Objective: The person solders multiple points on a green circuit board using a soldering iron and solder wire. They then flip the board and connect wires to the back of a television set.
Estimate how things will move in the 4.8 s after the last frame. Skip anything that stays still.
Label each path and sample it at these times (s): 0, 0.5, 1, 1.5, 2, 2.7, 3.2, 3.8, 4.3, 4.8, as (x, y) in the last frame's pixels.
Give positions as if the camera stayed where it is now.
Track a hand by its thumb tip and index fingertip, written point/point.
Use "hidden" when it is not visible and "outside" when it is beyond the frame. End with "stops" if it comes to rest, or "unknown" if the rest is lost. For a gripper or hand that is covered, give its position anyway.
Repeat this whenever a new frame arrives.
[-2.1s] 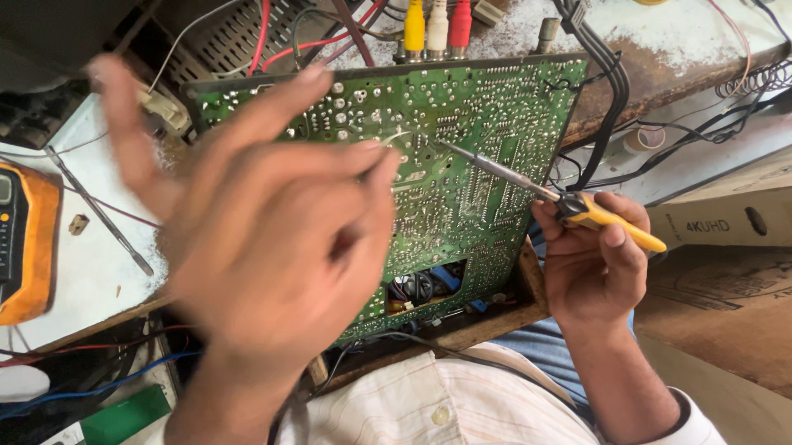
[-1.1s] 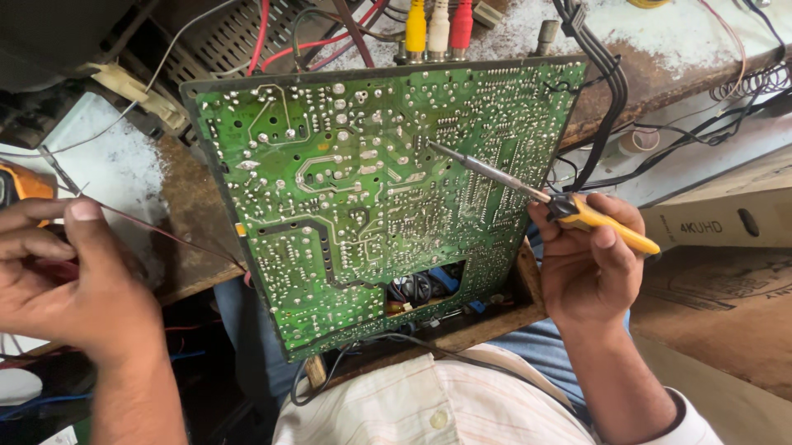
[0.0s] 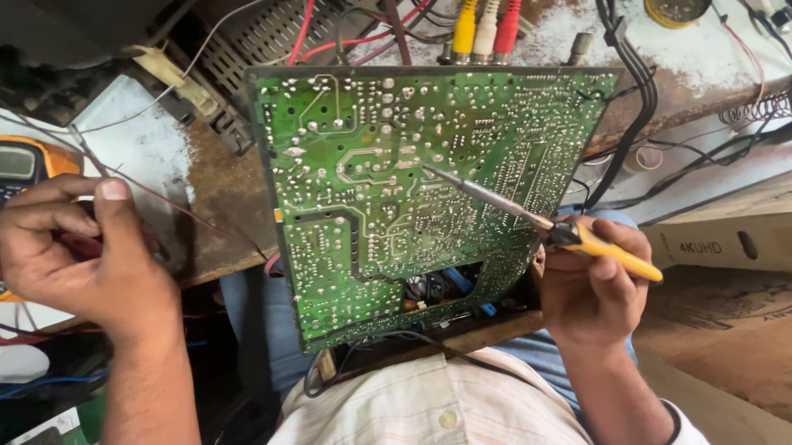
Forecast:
yellow-handled soldering iron: (563, 232) (523, 234) (518, 229) (534, 222) (484, 302) (470, 321) (696, 255) (771, 82) (743, 82) (751, 80)
red spool of solder wire: (84, 245) (81, 246) (76, 246) (73, 252) (71, 254) (79, 251) (59, 243) (69, 240) (53, 241) (62, 238)
left hand: (114, 199)/(93, 235) (114, 189)/(94, 228) (112, 186)/(91, 230) (106, 189)/(86, 236) (103, 192)/(84, 237) (113, 193)/(92, 234) (91, 189)/(62, 223) (98, 198)/(74, 219) stops
right hand: (608, 264)/(602, 236) (569, 271)/(570, 236) (569, 263)/(564, 231) (607, 258)/(592, 226) (520, 365)/(535, 336) (494, 386)/(493, 355) (714, 303)/(783, 281) (773, 115)/outside (766, 109)/outside (768, 107)/outside

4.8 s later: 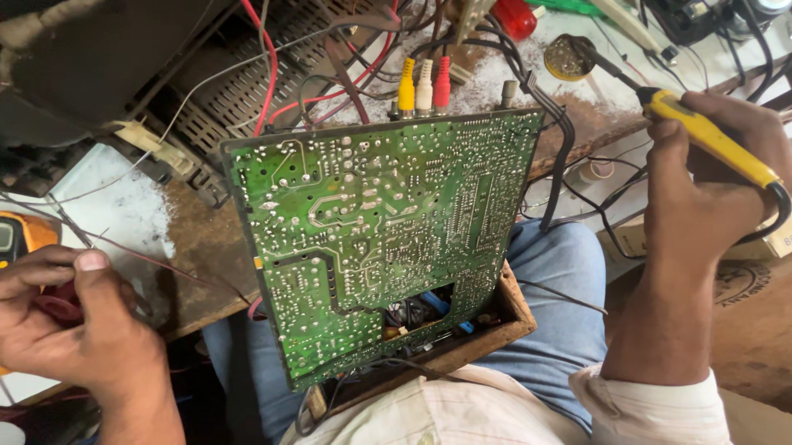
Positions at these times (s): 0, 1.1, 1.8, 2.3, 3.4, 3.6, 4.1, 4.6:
yellow-handled soldering iron: (652, 99) (539, 258) stops
red spool of solder wire: (57, 305) (241, 310) hidden hidden hidden hidden hidden hidden
left hand: (93, 262)/(71, 281) (281, 285)/(256, 321) (375, 201)/(389, 221) stops
right hand: (670, 119)/(700, 105) (589, 280)/(575, 253) (581, 279)/(569, 252) stops

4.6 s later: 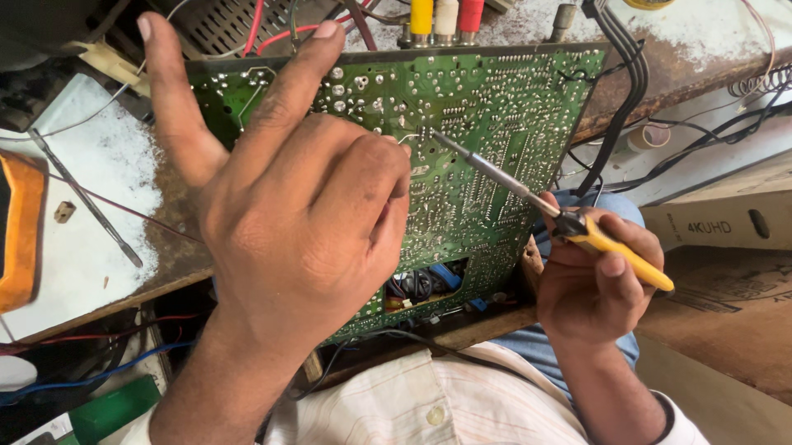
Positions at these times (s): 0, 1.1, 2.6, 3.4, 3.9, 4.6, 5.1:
yellow-handled soldering iron: (569, 224) (564, 223) (572, 225) (568, 220) (578, 219) (560, 250) (550, 241)
red spool of solder wire: hidden hidden hidden (376, 219) (206, 241) (46, 261) (63, 271)
left hand: (378, 142)/(389, 167) (378, 144)/(391, 168) (377, 150)/(392, 176) (384, 147)/(385, 182) (96, 206)/(87, 216) (72, 232)/(66, 218) (89, 219)/(98, 227)
right hand: (620, 259)/(611, 229) (615, 259)/(607, 228) (623, 260)/(614, 228) (618, 255)/(607, 223) (631, 249)/(613, 225) (616, 267)/(599, 240) (607, 268)/(593, 240)

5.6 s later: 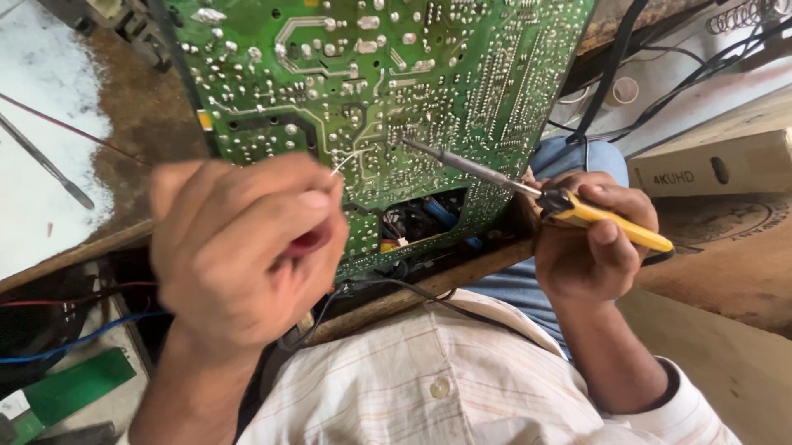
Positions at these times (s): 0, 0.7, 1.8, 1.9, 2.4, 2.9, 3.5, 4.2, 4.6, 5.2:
red spool of solder wire: (309, 239) hidden (374, 178) (374, 176) (176, 232) hidden hidden hidden (304, 248) (408, 158)
left hand: (343, 189)/(318, 201) (387, 152)/(386, 167) (351, 126)/(371, 149) (351, 124)/(371, 147) (195, 152)/(187, 164) outside (19, 157)/(48, 150) outside/(20, 186) (330, 180)/(308, 193) (382, 137)/(389, 126)
right hand: (616, 226)/(592, 196) (610, 230)/(588, 195) (604, 223)/(592, 190) (604, 222)/(592, 189) (604, 223)/(593, 190) (614, 224)/(600, 187) (619, 224)/(598, 198) (625, 225)/(609, 196) stops

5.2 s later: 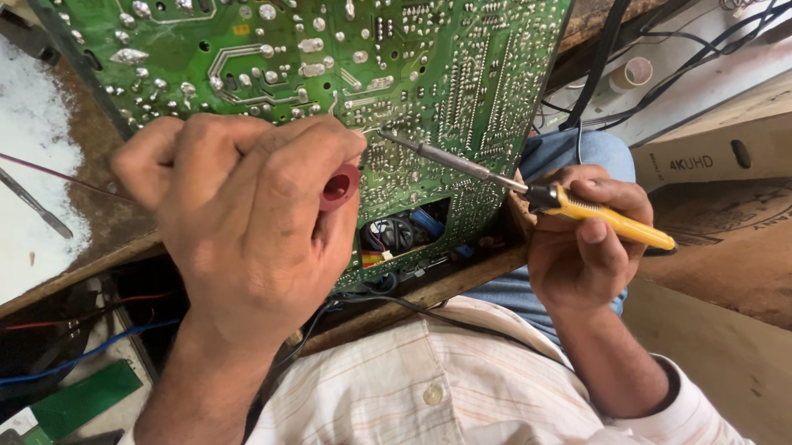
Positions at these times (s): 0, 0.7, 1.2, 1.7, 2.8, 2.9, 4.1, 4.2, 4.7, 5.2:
yellow-handled soldering iron: (542, 195) (557, 191) outside outside outside stops
red spool of solder wire: (338, 187) hidden hidden hidden (96, 209) stops
large green and tan circuit board: (337, 109) (337, 109) (337, 109) (337, 109) (466, 279) (470, 289) (419, 178) (419, 176) (417, 155) (398, 150)
small circuit board with pink ribbon cable: hidden hidden hidden hidden hidden hidden hidden hidden (88, 335) (123, 315)
left hand: (337, 156)/(336, 148) (110, 211)/(58, 203) unknown
right hand: (599, 225)/(588, 194) (616, 217)/(596, 192) outside outside (621, 263)/(689, 195) (636, 274)/(710, 206) (472, 334)/(464, 316) (473, 336)/(465, 318) (478, 317)/(477, 317) (458, 321)/(448, 308)

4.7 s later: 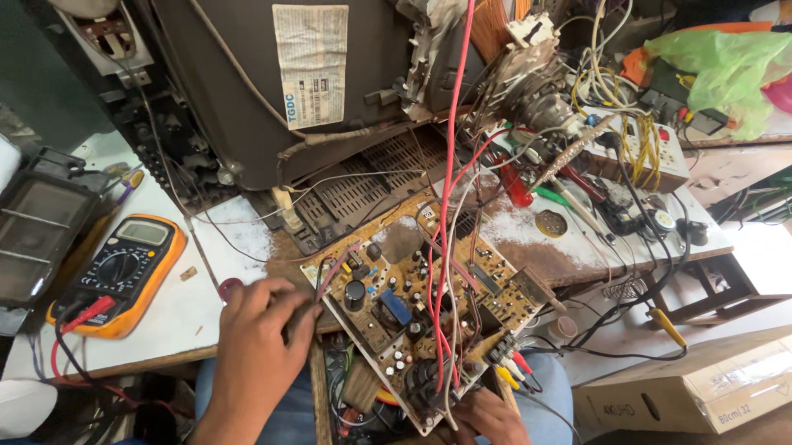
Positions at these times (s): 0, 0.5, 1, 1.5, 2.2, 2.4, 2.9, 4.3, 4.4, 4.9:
small circuit board with pink ribbon cable: (309, 303) (311, 306) (303, 329) (236, 404) (211, 269) (234, 313) (263, 317) (423, 190) (426, 187) (440, 172)
left hand: (314, 311)/(301, 286) (324, 302)/(314, 299) (321, 324)/(306, 320) (253, 399)/(250, 385) (300, 326)/(293, 309) (265, 322)/(189, 265) (254, 355)/(248, 317) (414, 206)/(409, 194) (414, 206)/(409, 194) (432, 180)/(432, 164)
right hand: (457, 418)/(457, 411) (444, 411)/(441, 394) (450, 419)/(442, 397) (467, 424)/(469, 410) (587, 293)/(587, 279) (551, 227)/(554, 215) (421, 190)/(415, 178) (463, 183)/(454, 172) (462, 174)/(453, 158) (512, 102)/(514, 97)

